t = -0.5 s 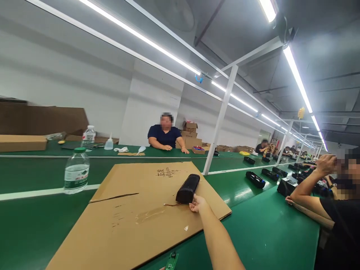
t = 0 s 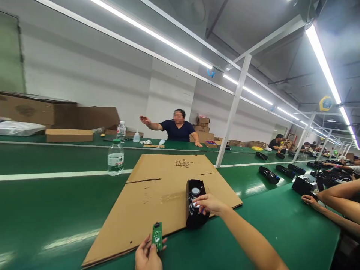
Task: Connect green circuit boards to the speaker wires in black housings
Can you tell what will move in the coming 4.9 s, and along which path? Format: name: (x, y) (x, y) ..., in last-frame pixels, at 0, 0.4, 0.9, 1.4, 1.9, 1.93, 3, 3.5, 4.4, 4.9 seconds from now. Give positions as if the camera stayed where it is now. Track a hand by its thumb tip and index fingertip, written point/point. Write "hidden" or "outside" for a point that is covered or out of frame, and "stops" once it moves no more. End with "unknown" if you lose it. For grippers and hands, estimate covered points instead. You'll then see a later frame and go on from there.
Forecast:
black speaker housing with wires: (196, 203) (192, 211) (191, 255) (194, 257) (194, 257) (194, 257) (194, 257) (194, 257) (189, 260) (189, 258)
green circuit board: (157, 236) (148, 237) (118, 251) outside outside outside outside outside outside outside
left hand: (154, 242)/(151, 238) (147, 242)/(148, 233) (116, 257)/(117, 246) outside outside outside outside outside outside/(163, 267) outside/(162, 267)
right hand: (197, 200)/(196, 200) (205, 203)/(198, 203) outside outside outside outside outside outside (194, 257)/(182, 255) (189, 250)/(185, 260)

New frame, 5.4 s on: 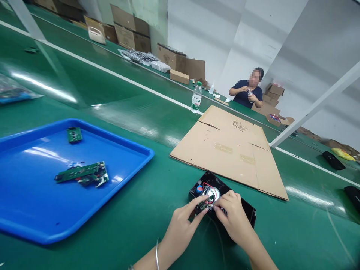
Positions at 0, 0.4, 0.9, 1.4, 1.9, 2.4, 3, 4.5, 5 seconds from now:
green circuit board: (205, 203) (209, 204) (211, 200) (208, 201) (207, 199) (205, 194) (207, 199) (208, 206) (205, 200)
left hand: (206, 208)/(210, 198) (213, 205)/(220, 197) (214, 201)/(217, 191) (214, 201)/(220, 195) (215, 200)/(219, 195) (211, 196)/(210, 186) (212, 202)/(215, 192) (212, 204)/(218, 193) (209, 198)/(209, 194)
right hand: (215, 207)/(213, 214) (220, 202)/(221, 211) (222, 198)/(221, 206) (222, 199)/(218, 190) (222, 199)/(219, 198) (232, 218)/(223, 226) (224, 202)/(223, 204) (229, 189)/(227, 191) (223, 196)/(217, 199)

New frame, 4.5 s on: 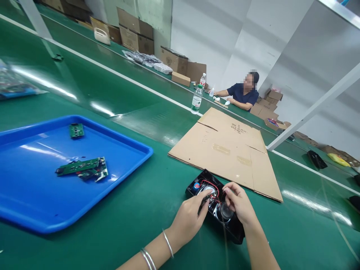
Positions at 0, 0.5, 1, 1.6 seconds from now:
left hand: (208, 201)/(214, 191) (204, 196)/(205, 192) (206, 198)/(210, 193) (207, 199)/(211, 195)
right hand: (224, 188)/(223, 190) (219, 195)/(213, 197) (216, 200)/(213, 203) (217, 199)/(214, 205)

